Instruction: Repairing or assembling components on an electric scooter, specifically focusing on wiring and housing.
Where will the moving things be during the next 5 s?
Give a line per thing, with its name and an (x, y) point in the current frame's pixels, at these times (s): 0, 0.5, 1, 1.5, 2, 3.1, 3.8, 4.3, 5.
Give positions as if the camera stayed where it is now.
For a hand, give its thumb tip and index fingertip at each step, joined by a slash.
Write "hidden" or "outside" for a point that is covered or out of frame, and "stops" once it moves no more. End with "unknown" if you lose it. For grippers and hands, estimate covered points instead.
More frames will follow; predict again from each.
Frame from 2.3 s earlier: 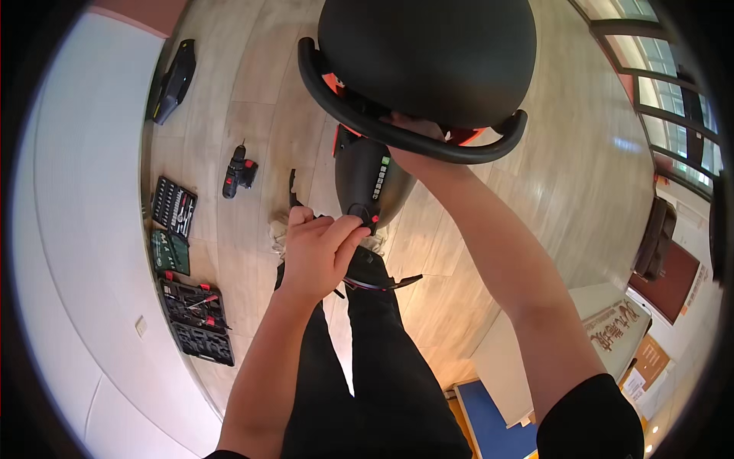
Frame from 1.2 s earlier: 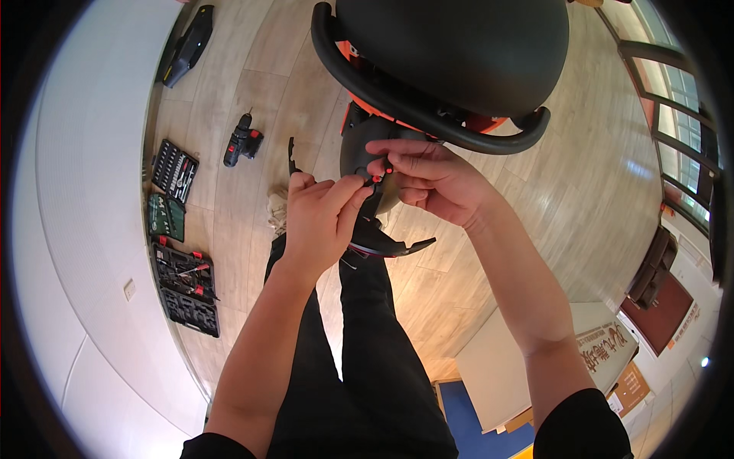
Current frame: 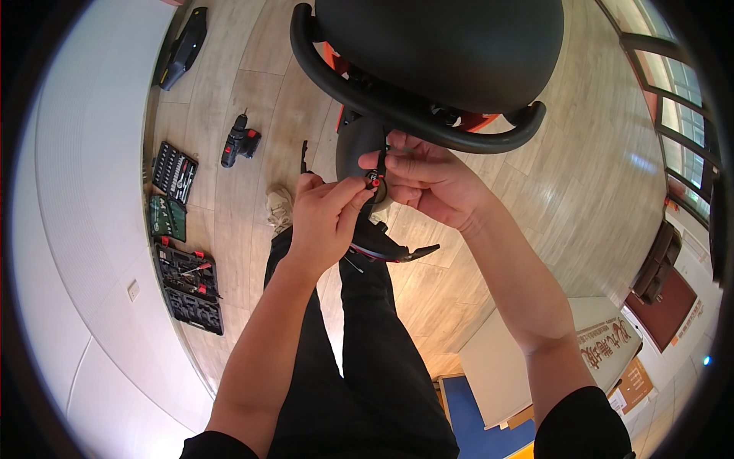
right hand: (392, 159)/(392, 141) (390, 159)/(374, 138) (396, 159)/(392, 144) (396, 157)/(391, 145) (394, 157)/(389, 155) (401, 157)/(390, 152) (393, 159)/(384, 151) (390, 157)/(383, 150) (388, 161)/(382, 157)

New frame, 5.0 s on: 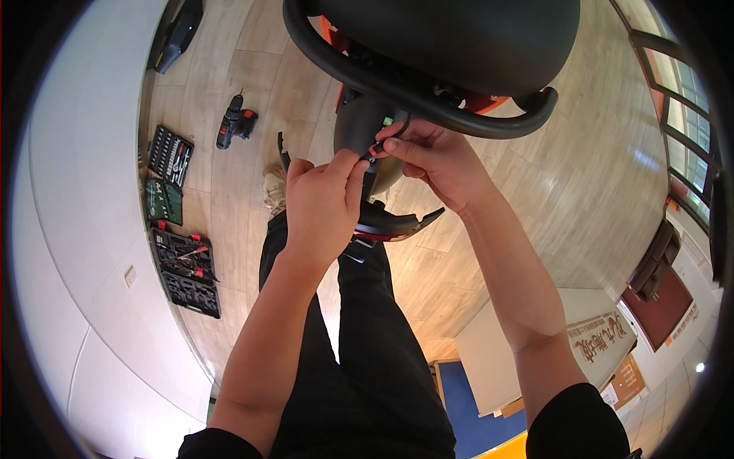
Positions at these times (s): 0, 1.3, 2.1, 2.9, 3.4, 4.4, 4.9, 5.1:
black taillight panel with wire: (365, 219) (356, 233) (359, 237) (361, 236) (346, 275) outside (678, 348) (703, 304)
black cable with red connector: (384, 142) (385, 153) (382, 156) (381, 155) (399, 118) hidden hidden hidden
left hand: (363, 163)/(355, 169) (355, 180)/(347, 186) (361, 181)/(353, 186) (357, 181)/(349, 189) (330, 219)/(330, 219) outside (700, 326)/(701, 322) unknown
right hand: (388, 142)/(382, 139) (377, 160)/(368, 160) (384, 154)/(373, 154) (377, 158)/(368, 155) (380, 128)/(379, 129) (555, 397)/(556, 388) unknown

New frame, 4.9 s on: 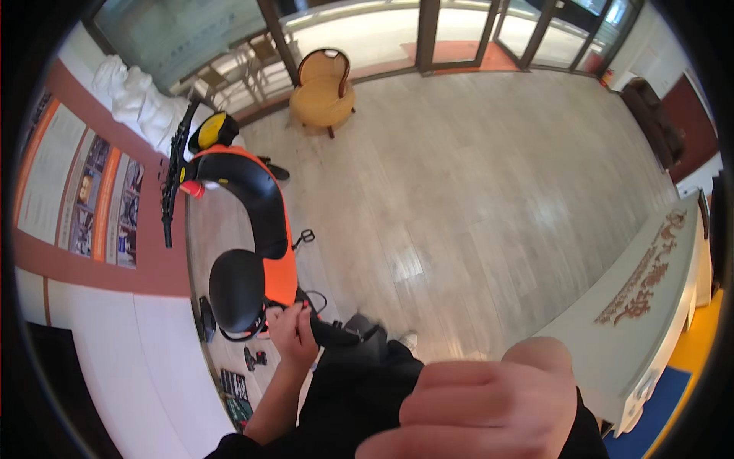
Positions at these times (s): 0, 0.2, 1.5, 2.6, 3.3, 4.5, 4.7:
black taillight panel with wire: (326, 334) (316, 290) (289, 64) (363, 38) (436, 47) (533, 333) (525, 406)
round wicker chair: (322, 99) (322, 99) (322, 99) (322, 99) (308, 115) (327, 211) (333, 230)
left hand: (304, 309)/(303, 307) (295, 270)/(294, 269) (278, 67)/(277, 68) (361, 43)/(360, 43) (445, 51)/(444, 53) (542, 345)/(539, 347) (526, 419)/(523, 421)
right hand: (381, 458)/outside (336, 284)/(313, 263) (404, 75)/(407, 75) (313, 85)/(314, 90) (296, 101)/(289, 103) (334, 173)/(322, 173) (342, 202)/(330, 200)

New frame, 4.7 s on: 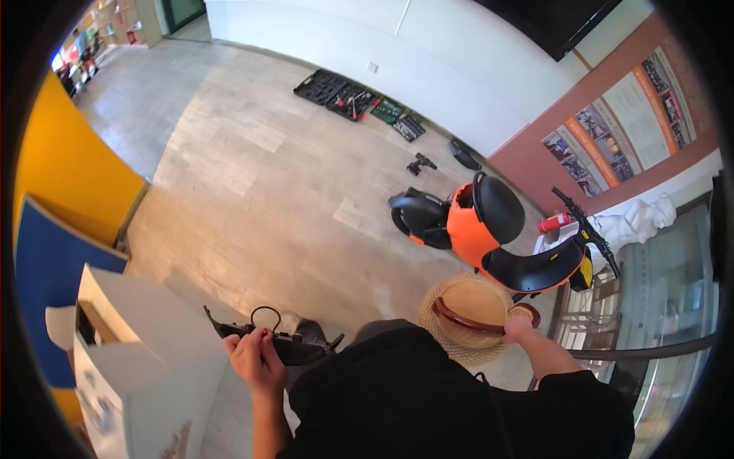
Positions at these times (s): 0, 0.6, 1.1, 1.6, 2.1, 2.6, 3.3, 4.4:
black taillight panel with wire: (282, 348) (209, 136) (239, 67) (285, 28) (340, 27) (388, 43) (442, 71) (431, 173)
round wicker chair: (470, 317) (374, 293) (350, 260) (323, 238) (288, 233) (279, 232) (279, 232) hidden
left hand: (261, 333)/(262, 329) (204, 121)/(206, 120) (242, 58)/(244, 58) (291, 23)/(292, 24) (349, 24)/(349, 25) (397, 44)/(397, 44) (449, 72)/(449, 72) (429, 171)/(431, 171)
right hand: (505, 340)/(511, 333) (399, 295)/(413, 296) (350, 232)/(360, 241) (294, 186)/(296, 195) (260, 170)/(260, 174) (295, 132)/(283, 142) (363, 108)/(351, 115) (383, 174)/(379, 181)

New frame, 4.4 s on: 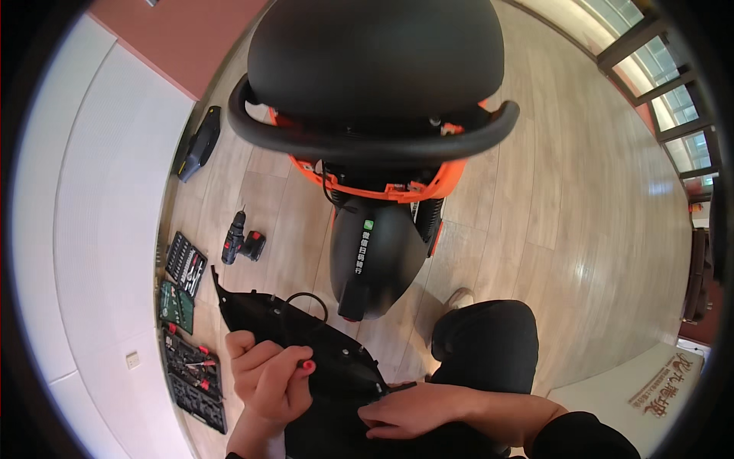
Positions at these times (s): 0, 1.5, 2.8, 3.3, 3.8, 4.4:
black taillight panel with wire: (307, 341) (275, 319) (291, 316) (319, 302) (310, 299) (312, 298)
black cable with red connector: (326, 189) (326, 189) (310, 202) (301, 217) (294, 222) (292, 227)
round wicker chair: hidden (395, 363) (366, 368) stops
left hand: (305, 356)/(305, 350) (264, 297)/(265, 296) (285, 256)/(283, 249) (312, 248)/(308, 239) stops
right hand: (369, 434)/(380, 424) (366, 348)/(372, 344) (321, 221)/(329, 222) (333, 210)/(315, 225) (332, 212)/(309, 224) (330, 216)/(309, 227)

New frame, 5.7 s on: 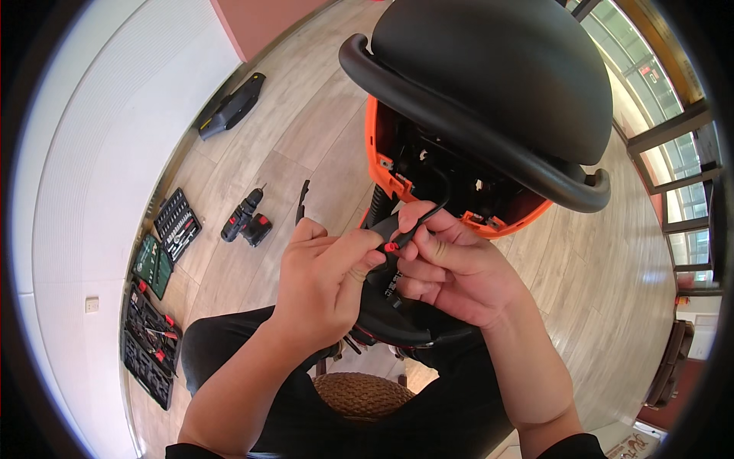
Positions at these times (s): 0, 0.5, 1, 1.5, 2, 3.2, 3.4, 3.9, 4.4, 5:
black taillight panel with wire: (369, 312) (366, 303) (368, 308) (368, 313) (366, 325) (370, 327) (372, 325) (378, 330) (391, 336) (409, 341)
black cable with red connector: (411, 233) (416, 226) (412, 225) (409, 226) (405, 226) (407, 233) (404, 235) (419, 248) (443, 225) (464, 239)
left hand: (375, 257)/(374, 252) (378, 254)/(380, 244) (370, 253)/(371, 247) (379, 255)/(373, 252) (372, 258)/(369, 257) (373, 268)/(362, 271) (371, 267)/(361, 271) (378, 289)/(368, 293) (386, 307)/(387, 299) (406, 300)/(403, 297)
right hand: (427, 229)/(404, 219) (428, 215)/(407, 224) (422, 217)/(408, 222) (418, 223)/(407, 221) (412, 225)/(404, 221) (416, 226)/(401, 225) (406, 231)/(398, 226) (401, 263)/(394, 265) (415, 289)/(411, 289) (449, 287)/(445, 283)

